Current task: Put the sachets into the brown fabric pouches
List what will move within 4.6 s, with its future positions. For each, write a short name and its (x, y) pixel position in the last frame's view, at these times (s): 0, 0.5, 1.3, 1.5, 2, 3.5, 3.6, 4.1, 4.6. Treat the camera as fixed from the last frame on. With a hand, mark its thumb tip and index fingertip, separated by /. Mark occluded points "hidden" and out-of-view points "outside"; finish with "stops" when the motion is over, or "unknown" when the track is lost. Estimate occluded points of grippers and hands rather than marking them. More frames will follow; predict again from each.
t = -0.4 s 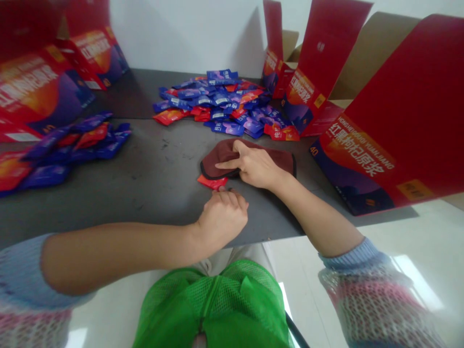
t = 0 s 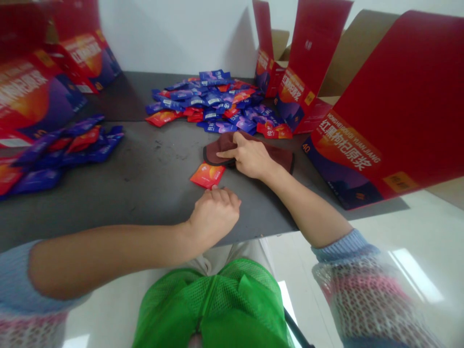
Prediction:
brown fabric pouch: (248, 155) (232, 163) (249, 148) (243, 154) (244, 147) (251, 155) (256, 151) (233, 165) (256, 152)
red-orange sachet: (208, 175) (211, 185) (209, 171) stops
left hand: (232, 198)/(224, 193) (232, 198)/(223, 201) (233, 199)/(224, 193) (234, 199)/(224, 195) (234, 199)/(225, 199) (234, 199)/(227, 192) (234, 200)/(227, 191) (234, 199)/(225, 204) (234, 200)/(226, 190)
right hand: (233, 156)/(217, 152) (218, 169)/(203, 170) (241, 153)/(227, 152) (231, 163)/(216, 168) (248, 152)/(228, 153) (240, 156)/(223, 154) (246, 153)/(230, 151) (225, 177)/(203, 178) (244, 156)/(229, 151)

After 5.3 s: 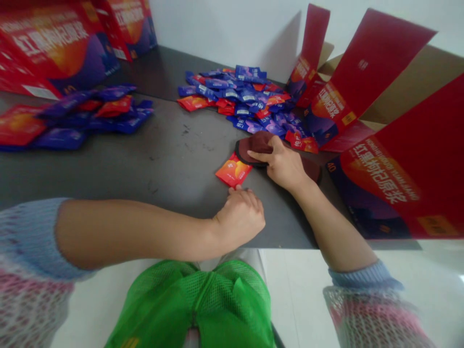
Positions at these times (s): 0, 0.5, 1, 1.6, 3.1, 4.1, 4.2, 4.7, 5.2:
brown fabric pouch: (276, 157) (250, 164) (282, 158) (287, 152) (293, 164) (291, 164) (292, 162) (272, 160) (279, 166)
red-orange sachet: (234, 170) (235, 167) (235, 164) (231, 152) (246, 157) (246, 162) (247, 162) (235, 170) (232, 164)
left hand: (251, 203)/(249, 193) (250, 204)/(247, 201) (252, 184)/(245, 188) (222, 169)/(222, 158) (238, 160)/(248, 156) (241, 160)/(251, 158) (240, 159)/(251, 158) (242, 161)/(254, 157) (242, 162)/(255, 156)
right hand: (266, 159)/(250, 152) (258, 175)/(232, 168) (269, 157)/(255, 146) (275, 151)/(265, 137) (272, 151)/(264, 140) (271, 163)/(256, 152) (272, 160)/(258, 151) (264, 162)/(242, 153) (265, 168)/(244, 170)

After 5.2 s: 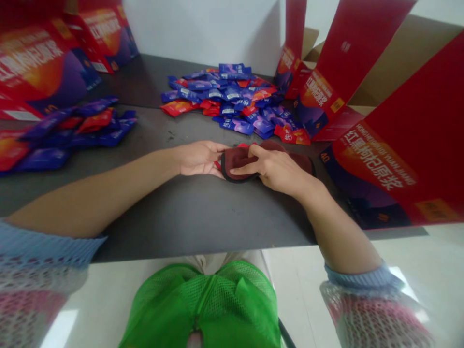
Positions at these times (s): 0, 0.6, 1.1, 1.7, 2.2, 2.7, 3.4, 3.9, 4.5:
brown fabric pouch: (267, 162) (264, 153) (285, 155) (263, 161) (284, 156) (261, 163) (273, 155) (265, 162) (274, 149)
red-orange sachet: (220, 165) (230, 165) (234, 161) (230, 173) (232, 162) (232, 163) (232, 164) (232, 175) (234, 164)
right hand: (253, 167)/(232, 171) (261, 153)/(235, 146) (265, 151)/(249, 147) (248, 164)/(226, 160) (262, 152)/(247, 143) (247, 170)/(223, 161) (258, 155)/(241, 141) (248, 164)/(227, 155) (266, 148)/(253, 113)

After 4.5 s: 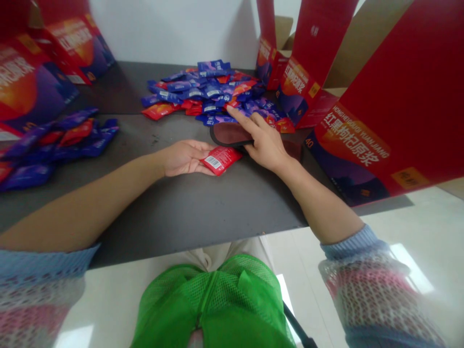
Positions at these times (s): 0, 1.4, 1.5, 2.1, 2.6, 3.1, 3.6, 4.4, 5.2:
brown fabric pouch: (257, 140) (242, 158) (244, 155) (273, 149) (242, 152) (267, 147) (270, 144) (270, 144) (256, 154)
red-orange sachet: (221, 159) hidden hidden (221, 156) (219, 157) (217, 157) (221, 158) (222, 157) (212, 177)
left hand: (213, 157)/(224, 153) (210, 146)/(225, 152) (210, 146)/(226, 149) (200, 125)/(225, 151) (198, 129)/(225, 144) (215, 156)/(223, 149) stops
right hand: (250, 140)/(231, 107) (230, 159)/(211, 164) (233, 157)/(214, 161) (245, 147)/(235, 139) (230, 153)/(211, 144) (243, 144)/(232, 140) (248, 141)/(236, 135) (254, 143)/(237, 142) (239, 168)/(216, 167)

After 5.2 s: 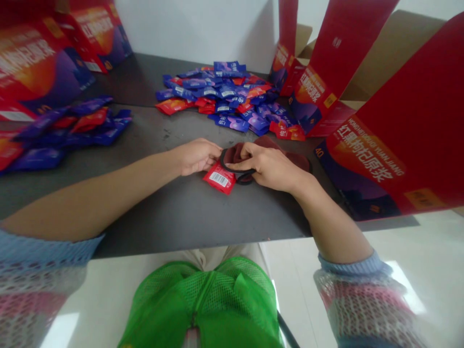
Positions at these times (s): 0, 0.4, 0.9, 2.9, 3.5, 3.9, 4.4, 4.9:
brown fabric pouch: (267, 159) (260, 161) (278, 154) (281, 154) (275, 151) (259, 164) (266, 162) (269, 165)
red-orange sachet: (220, 177) (218, 181) (50, 117) stops
red-orange sachet: (173, 105) (173, 105) (173, 105) (174, 106) (204, 150) (210, 158) (218, 168) (228, 152)
left hand: (225, 159)/(230, 156) (225, 162)/(229, 156) (165, 121)/(149, 102) (185, 107)/(171, 104) (207, 161)/(196, 145) (223, 170)/(218, 126) (227, 178)/(225, 157) (221, 168)/(231, 161)
right hand: (248, 170)/(225, 168) (243, 174)/(224, 178) (255, 160)/(236, 158) (247, 157)/(246, 130) (258, 142)/(253, 132) (227, 171)/(216, 159) (236, 165)/(225, 155) (251, 177)/(231, 183)

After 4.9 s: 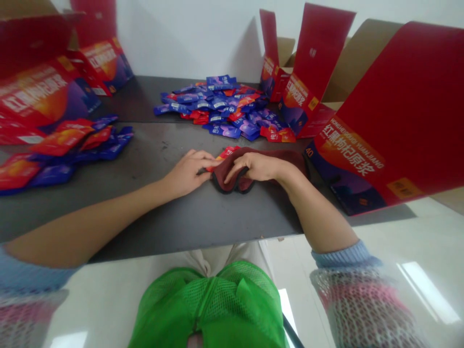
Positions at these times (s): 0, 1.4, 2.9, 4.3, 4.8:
brown fabric pouch: (260, 167) (269, 158) (279, 161) (259, 157) (238, 167)
red-orange sachet: (223, 158) (224, 165) (225, 162) (209, 165) (209, 163)
left hand: (215, 173)/(225, 166) (204, 189)/(223, 176) (195, 190)/(220, 178) (184, 182)/(204, 179) (165, 183)/(192, 187)
right hand: (244, 179)/(225, 186) (248, 151)/(235, 141) (246, 151)/(241, 151) (239, 161)/(222, 153) (210, 184)/(198, 161)

